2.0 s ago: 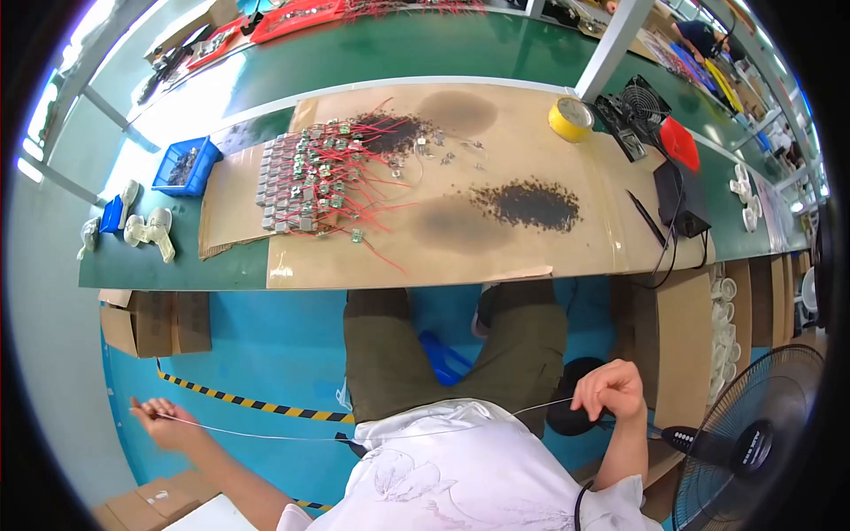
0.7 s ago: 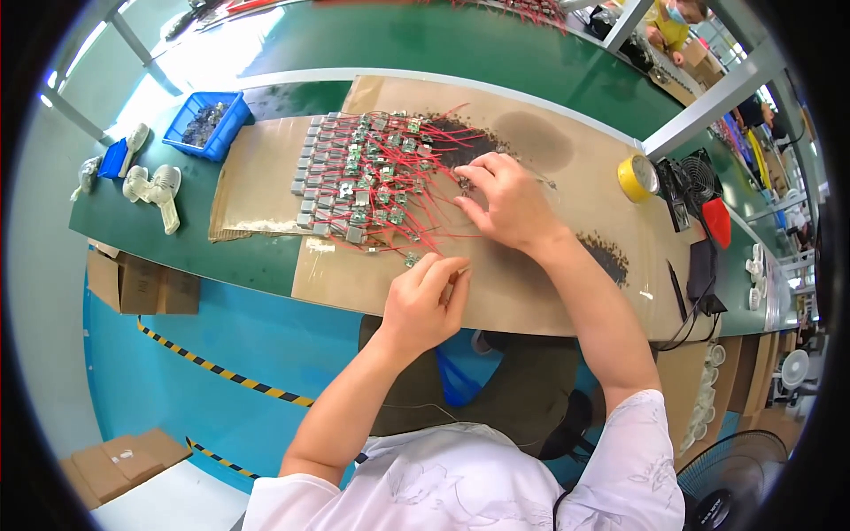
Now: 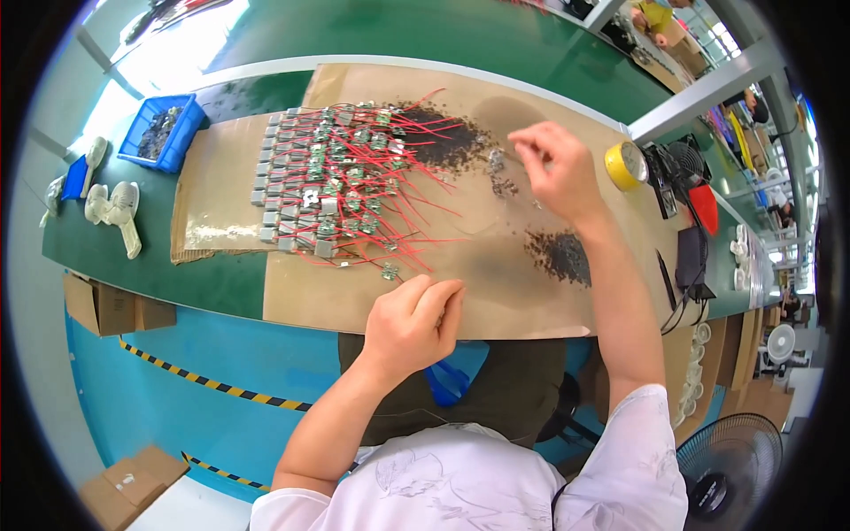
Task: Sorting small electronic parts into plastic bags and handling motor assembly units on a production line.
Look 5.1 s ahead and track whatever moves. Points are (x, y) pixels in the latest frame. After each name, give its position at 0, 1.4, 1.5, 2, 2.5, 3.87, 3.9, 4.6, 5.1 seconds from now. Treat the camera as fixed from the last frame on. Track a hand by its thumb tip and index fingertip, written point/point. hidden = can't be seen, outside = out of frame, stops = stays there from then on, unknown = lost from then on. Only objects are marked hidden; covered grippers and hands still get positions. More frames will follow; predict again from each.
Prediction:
left hand: (454, 293)/(456, 287) (441, 238)/(446, 214) (449, 234)/(454, 212) (469, 221)/(480, 197) (468, 210)/(471, 174) (407, 199)/(409, 183) (407, 197)/(409, 181) (451, 139)/(460, 127) (460, 156)/(466, 136)
right hand: (525, 146)/(517, 140) (526, 194)/(520, 162) (531, 179)/(525, 157) (518, 157)/(520, 158) (525, 209)/(524, 159) (511, 185)/(507, 177) (507, 184)/(503, 176) (483, 195)/(497, 131) (488, 182)/(500, 129)

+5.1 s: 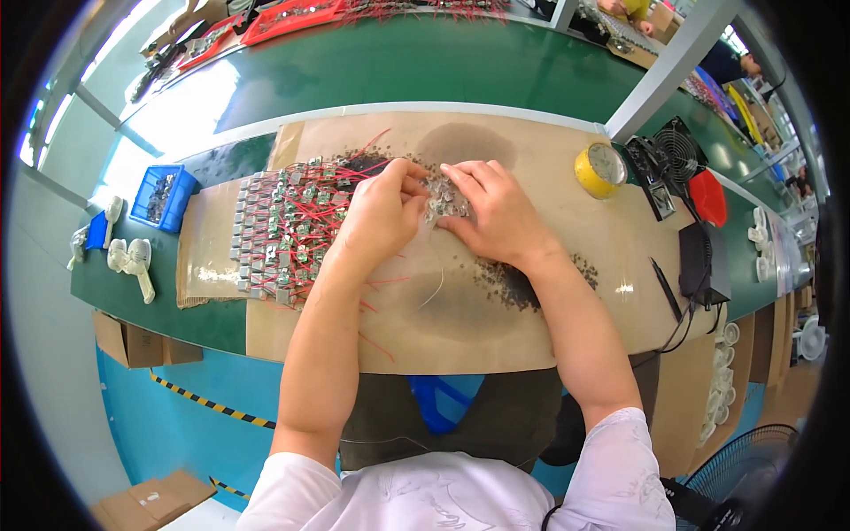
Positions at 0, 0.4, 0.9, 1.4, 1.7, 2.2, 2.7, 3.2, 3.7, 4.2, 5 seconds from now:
handful of small metal clips: (442, 199) (433, 208) (429, 203) hidden hidden hidden hidden hidden (402, 196) (395, 196) (439, 204)
left hand: (418, 196)/(423, 176) (411, 218)/(409, 211) (411, 212)/(407, 204) (395, 191)/(397, 178) (395, 178)/(387, 167) (375, 140)/(379, 145) (348, 154)/(374, 154) (419, 180)/(447, 174) (383, 168)/(403, 175) (376, 164)/(396, 174) (417, 171)/(438, 188)
right hand: (450, 219)/(453, 164) (432, 229)/(429, 174) (431, 209)/(435, 193) (416, 199)/(422, 189) (413, 191)/(424, 188) (407, 182)/(418, 182) (427, 169)/(441, 173) (421, 187)/(438, 193) (468, 177)/(464, 160) (457, 192)/(457, 185) (482, 194)/(476, 184)

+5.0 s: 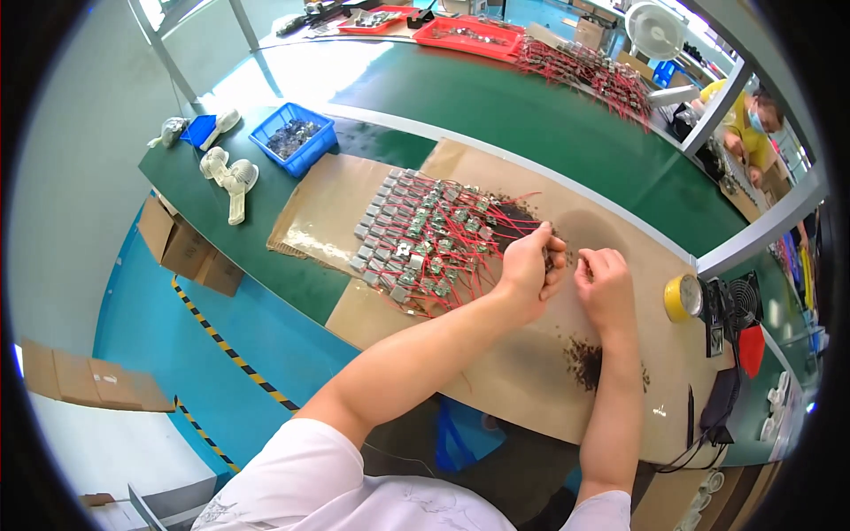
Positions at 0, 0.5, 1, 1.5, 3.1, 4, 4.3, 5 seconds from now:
handful of small metal clips: (549, 259) (572, 287) (551, 268) (548, 260) hidden hidden hidden hidden
small red plastic bin: (752, 349) (752, 349) (752, 349) (752, 349) (752, 349) (752, 349) (752, 349) (762, 312)
left hand: (545, 223)/(556, 245) (569, 239)/(579, 271) (563, 232)/(568, 256) (548, 215)/(566, 250) (234, 84)/(233, 60) (447, 336)/(460, 328) (442, 336)/(451, 327) (453, 333)/(465, 323)
right hand: (583, 264)/(583, 254) (585, 284)/(583, 273) (568, 281)/(582, 228) (602, 259)/(597, 244) (605, 290)/(601, 285) (737, 284)/(740, 277) (753, 318)/(753, 315) (736, 329)/(736, 343)

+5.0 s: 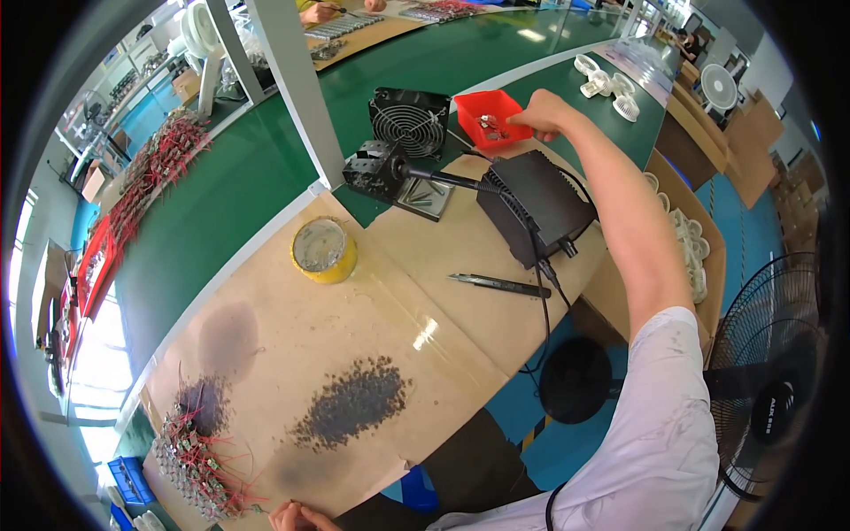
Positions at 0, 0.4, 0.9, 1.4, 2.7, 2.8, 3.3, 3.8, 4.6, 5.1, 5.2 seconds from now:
thin silver solder wire: outside outside outside outside outside outside (269, 485) (141, 360) (233, 502) outside outside
small red plastic bin: (490, 121) (535, 84) (379, 433) outside (377, 522) (377, 506) (357, 420) (343, 409) (366, 447) stops
left hand: (301, 508)/(291, 506) (304, 502)/(294, 500) (307, 498)/(303, 498) (321, 488)/(315, 491) outside outside outside (116, 350)/(128, 353) (243, 530)/(249, 512) outside outside
right hand: (519, 120)/(536, 127) (549, 93)/(557, 103) (487, 322)/(495, 316) (408, 464)/(421, 463) (410, 461)/(432, 460) (409, 450)/(431, 448) (390, 384)/(408, 385) (374, 383)/(393, 387) (382, 465)/(387, 431) outside (357, 528)/(350, 527)

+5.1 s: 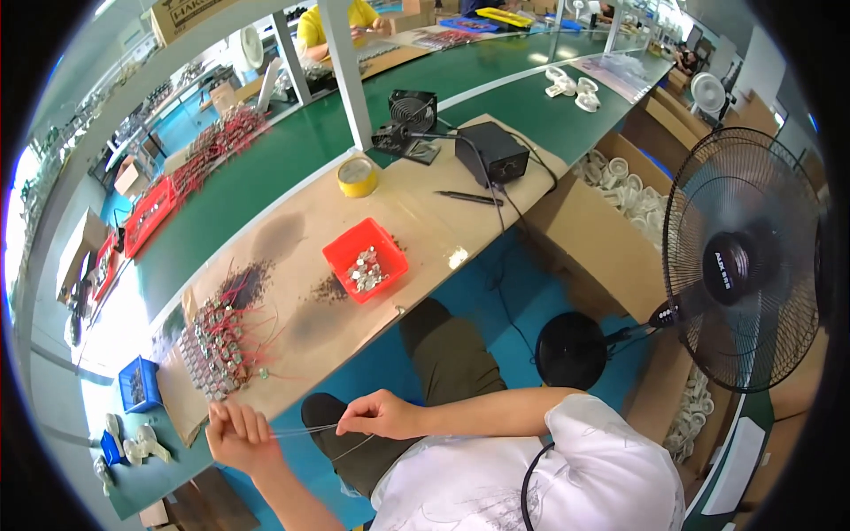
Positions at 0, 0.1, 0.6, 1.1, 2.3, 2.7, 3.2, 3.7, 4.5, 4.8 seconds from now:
thin silver solder wire: (305, 430) (312, 428) hidden hidden (345, 453) (277, 311) (277, 315) (277, 315) hidden hidden
small red plastic bin: (365, 260) (365, 260) (365, 260) (365, 260) (365, 260) (365, 260) (365, 260) (356, 241) (285, 201) (241, 311)
left hand: (217, 416)/(224, 419) (231, 429)/(236, 423) (372, 426)/(378, 434) (278, 438)/(301, 458) (311, 378)/(307, 397) (260, 250)/(234, 262) (330, 366)/(317, 360) (326, 365)/(323, 366) (300, 379)/(304, 374) (250, 349)/(261, 343)
right hand: (344, 426)/(341, 430) (347, 412)/(342, 414) (323, 386)/(312, 379) (328, 449)/(323, 445) (344, 435)/(345, 440) (374, 352)/(371, 353) (415, 266)/(424, 260) (409, 242)/(415, 243) (337, 236)/(338, 219) (285, 314)/(297, 303)

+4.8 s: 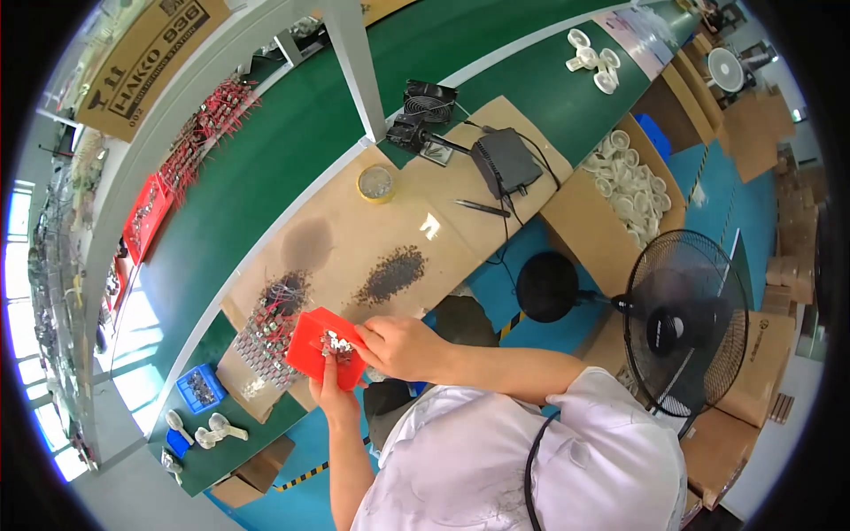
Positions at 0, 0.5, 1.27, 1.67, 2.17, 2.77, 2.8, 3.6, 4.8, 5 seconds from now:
small red plastic bin: (327, 348) (339, 418) (359, 518) outside (242, 475) (215, 467) stops
knotted clear bag of metal parts: (171, 463) (171, 463) (171, 463) (171, 463) (171, 463) (171, 463) (171, 463) (194, 474) (171, 506) (170, 503)
left hand: (327, 357)/(327, 343) (351, 397)/(358, 385) (379, 477)/(387, 469) (349, 527)/(350, 514) (346, 527)/(350, 521) (238, 489)/(228, 490) (230, 483)/(218, 484) (191, 471)/(195, 470) (158, 489)/(162, 487) (158, 488)/(160, 484)
right hand: (363, 347)/(368, 335) (372, 403)/(344, 366) (370, 483)/(364, 463) (324, 508)/(329, 492) (250, 445)/(257, 440) (260, 427)/(266, 421) (265, 430)/(271, 424) (211, 485)/(206, 476) (171, 494)/(172, 491) (168, 491)/(169, 489)

